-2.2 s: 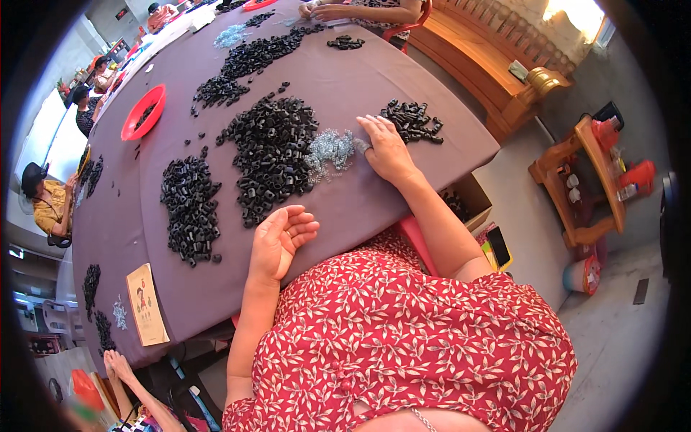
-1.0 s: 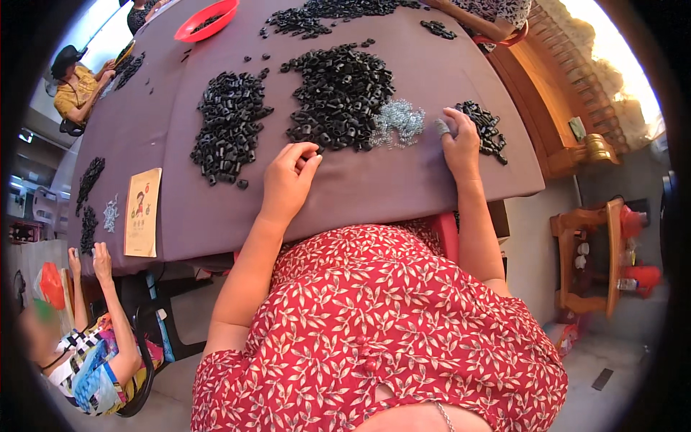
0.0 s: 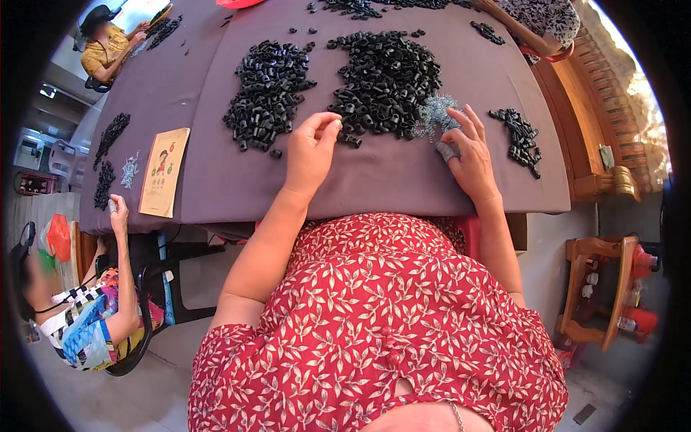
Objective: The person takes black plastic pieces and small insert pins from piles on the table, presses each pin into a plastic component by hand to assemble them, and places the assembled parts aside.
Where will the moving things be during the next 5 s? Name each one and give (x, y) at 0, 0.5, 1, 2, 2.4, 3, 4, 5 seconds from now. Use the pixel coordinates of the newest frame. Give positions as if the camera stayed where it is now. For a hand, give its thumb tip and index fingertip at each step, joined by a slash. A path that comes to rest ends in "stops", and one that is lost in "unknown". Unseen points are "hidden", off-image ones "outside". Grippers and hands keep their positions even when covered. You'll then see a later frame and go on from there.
small black plastic piece: hidden hidden (340, 135) (366, 138) (375, 146) (380, 146) (337, 117) (347, 116)
left hand: (335, 122)/(339, 118) (348, 127)/(345, 124) (338, 141)/(345, 126) (364, 138)/(368, 127) (370, 143)/(373, 135) (373, 149)/(379, 140) (337, 120)/(339, 116) (344, 120)/(346, 117)
right hand: (454, 151)/(449, 140) (468, 144)/(463, 130) (451, 157)/(449, 144) (396, 154)/(387, 141) (390, 153)/(387, 145) (398, 156)/(393, 146) (395, 149)/(384, 127) (379, 157)/(369, 143)

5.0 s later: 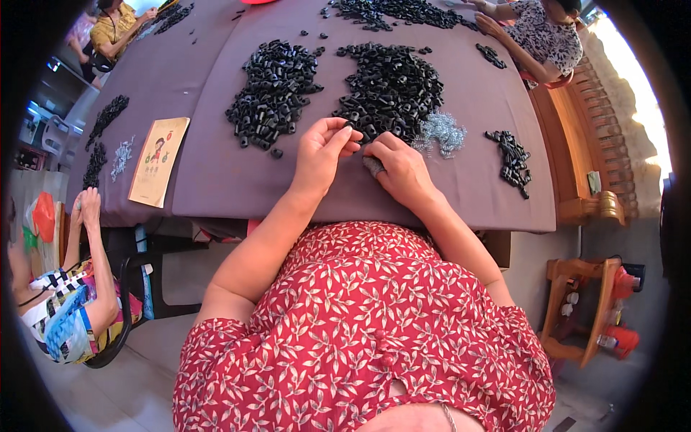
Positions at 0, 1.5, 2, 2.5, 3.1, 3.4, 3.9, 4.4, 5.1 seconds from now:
small black plastic piece: (350, 124) (364, 137) (368, 141) (366, 139) (351, 128) (354, 130) (371, 143) (375, 146) (375, 146)
left hand: (347, 127)/(349, 124) (362, 142)/(366, 137) (364, 144)/(368, 139) (362, 143)/(366, 137) (349, 131)/(353, 128) (353, 134)/(357, 130) (365, 146)/(371, 140) (370, 151)/(375, 145) (373, 150)/(378, 147)
right hand: (376, 168)/(369, 153) (386, 154)/(378, 137) (387, 154)/(384, 144) (389, 148)/(385, 137) (376, 171)/(365, 154) (379, 163)/(372, 148) (388, 143)/(381, 140) stops

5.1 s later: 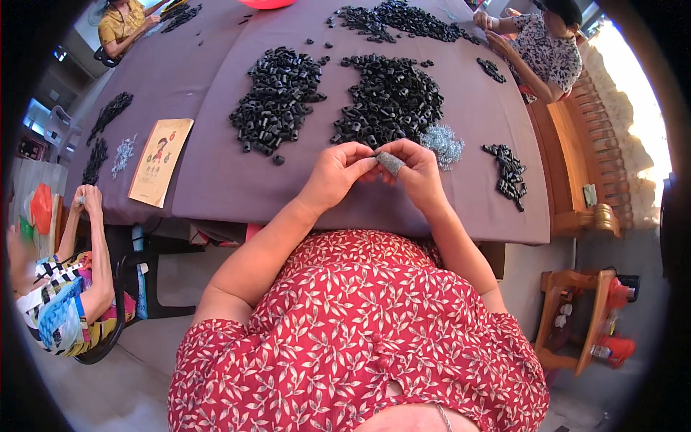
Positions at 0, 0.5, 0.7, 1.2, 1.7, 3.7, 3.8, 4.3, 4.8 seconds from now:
left hand: (373, 160)/(378, 158) (365, 157)/(372, 153) (363, 154)/(373, 151) (373, 162)/(383, 160) (370, 161)/(383, 167) stops
right hand: (383, 157)/(377, 154) (380, 171)/(371, 148) (371, 178)/(367, 146) (375, 179)/(371, 149) (371, 181)/(370, 154) stops

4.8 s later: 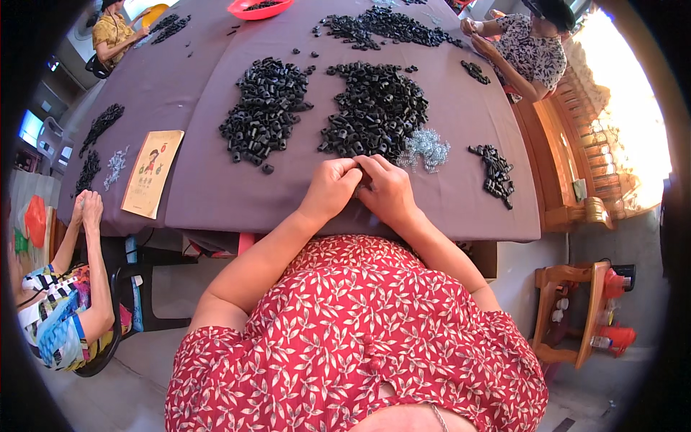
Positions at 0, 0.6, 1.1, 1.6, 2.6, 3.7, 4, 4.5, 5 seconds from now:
left hand: (356, 171)/(366, 176) (359, 169)/(369, 177) (352, 169)/(363, 176) (362, 172)/(369, 178) (360, 169)/(369, 172) (327, 161)/(327, 151) stops
right hand: (357, 186)/(357, 161) (358, 186)/(356, 163) (357, 187)/(355, 158) (360, 184)/(357, 160) (359, 181)/(355, 159) (353, 183)/(354, 163) (361, 185)/(354, 165) (425, 140)/(430, 122) (465, 156)/(466, 140)

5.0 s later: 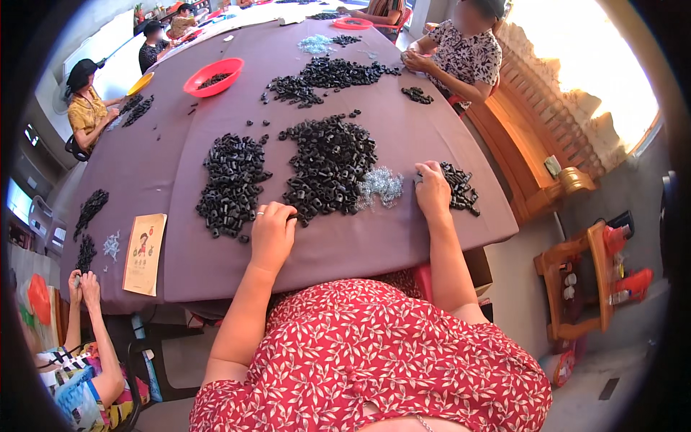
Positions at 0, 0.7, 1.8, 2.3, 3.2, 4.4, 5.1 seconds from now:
small black plastic piece: (293, 216) (293, 214) (293, 217) (293, 209) (305, 212) (316, 216) (317, 216)
small metal insert pin: hidden hidden hidden hidden hidden (359, 264) (351, 244)
left hand: (293, 221)/(293, 214) (294, 219)/(294, 213) (294, 220)/(294, 213) (294, 213)/(293, 208) (305, 219)/(306, 208) (311, 219)/(315, 212) (315, 221)/(319, 213)
right hand: (424, 180)/(420, 165) (376, 190)/(378, 184) (389, 208)/(378, 199) (384, 216)/(379, 207) (380, 222)/(378, 213) (367, 229)/(355, 219) (361, 255)/(352, 243)

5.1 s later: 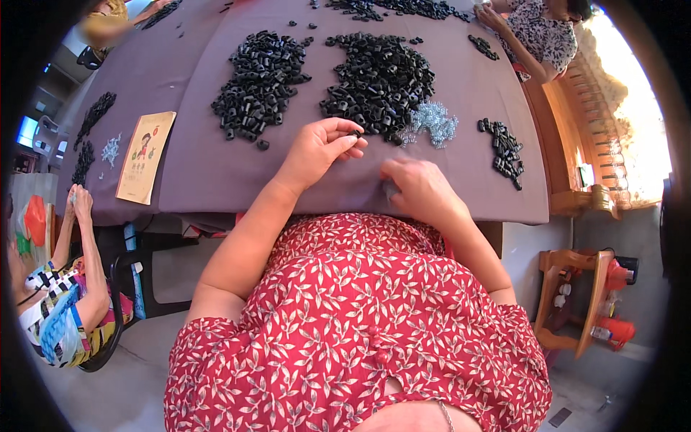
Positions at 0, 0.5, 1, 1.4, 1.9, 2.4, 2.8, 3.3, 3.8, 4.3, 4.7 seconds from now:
small black plastic piece: (356, 134) (356, 133) (362, 135) (358, 134) (348, 125) (341, 118) (344, 119) (339, 114) (332, 78) (345, 101) (350, 131)
small metal insert pin: (389, 175) (387, 157) (368, 138) (363, 139) hidden hidden hidden hidden hidden hidden hidden
left hand: (353, 138)/(360, 131) (354, 137)/(359, 133) (358, 140)/(365, 133) (357, 139)/(364, 132) (347, 128)/(354, 122) (334, 117)/(337, 111) (340, 123)/(344, 119) (337, 121)/(341, 116) (331, 81)/(333, 79) (342, 104)/(344, 101) (345, 134)/(349, 126)
right hand: (396, 190)/(389, 173) (406, 171)/(401, 154) (381, 146)/(375, 136) (368, 134)/(364, 128) (365, 150)/(350, 119) (364, 152)/(345, 124) (363, 158)/(355, 140) (357, 160)/(352, 145) (355, 162)/(351, 149) (351, 160)/(347, 146) (370, 127)/(365, 121)

